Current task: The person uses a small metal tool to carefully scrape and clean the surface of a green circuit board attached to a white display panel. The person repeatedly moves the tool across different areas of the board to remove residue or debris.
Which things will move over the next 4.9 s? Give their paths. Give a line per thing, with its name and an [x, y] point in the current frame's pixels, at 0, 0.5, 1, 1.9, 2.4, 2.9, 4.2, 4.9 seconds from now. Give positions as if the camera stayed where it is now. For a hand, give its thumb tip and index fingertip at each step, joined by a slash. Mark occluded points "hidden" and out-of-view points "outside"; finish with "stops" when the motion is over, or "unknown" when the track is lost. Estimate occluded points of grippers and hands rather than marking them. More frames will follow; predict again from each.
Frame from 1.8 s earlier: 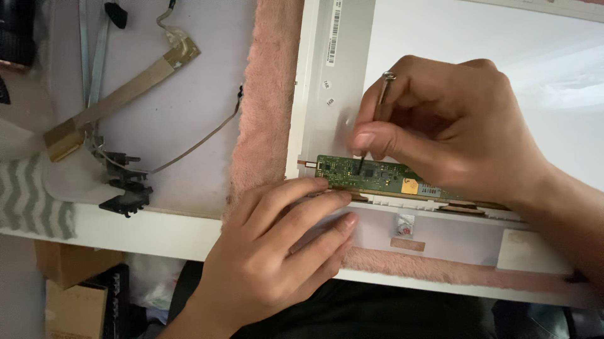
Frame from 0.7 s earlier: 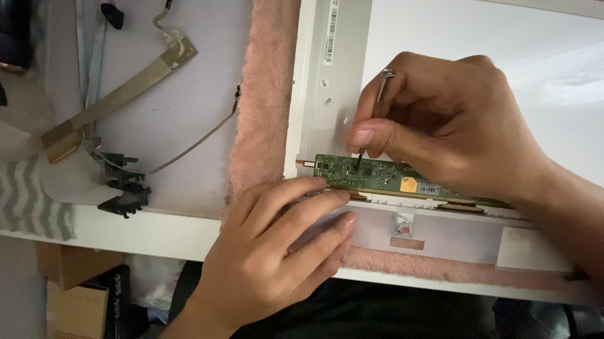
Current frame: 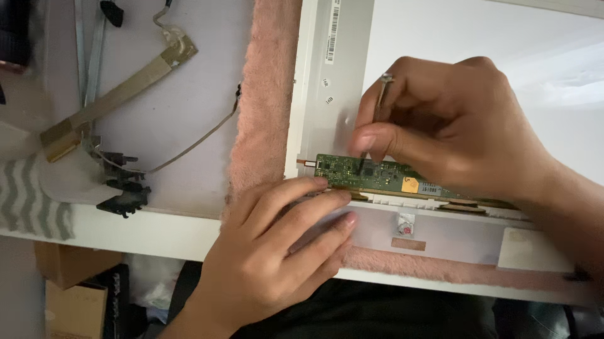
small metal precision screwdriver: [377, 117] [376, 112] [432, 94] [413, 184] [399, 193] [395, 191] [403, 193] [409, 193]
right hand: [351, 139]/[387, 139] [352, 139]/[389, 137] [391, 111]/[420, 99] [396, 187]/[401, 175] [377, 183]/[376, 182] [373, 180]/[372, 180] [381, 182]/[382, 182] [389, 182]/[390, 189]

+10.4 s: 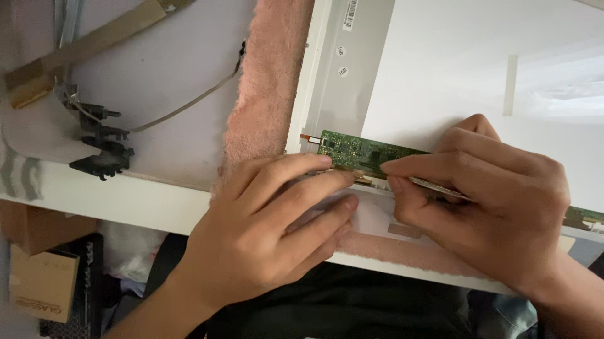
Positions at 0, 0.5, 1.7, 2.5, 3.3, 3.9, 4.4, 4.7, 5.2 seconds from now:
small metal precision screwdriver: [413, 181] [412, 180] [412, 179] [412, 179] [412, 179] [409, 182] [418, 176] [511, 115] [442, 109]
left hand: [347, 215]/[350, 201] [350, 213]/[353, 201] [350, 213]/[351, 203] [350, 214]/[352, 205] [351, 216]/[352, 203] [352, 220]/[354, 203] [352, 220]/[353, 207] [352, 232]/[347, 212] [397, 279]/[386, 228]
right hand: [396, 160]/[392, 173] [394, 159]/[393, 174] [397, 158]/[393, 173] [391, 159]/[390, 170] [394, 160]/[391, 171] [388, 163]/[388, 169] [394, 164]/[391, 166] [468, 126]/[488, 119] [429, 116]/[422, 115]

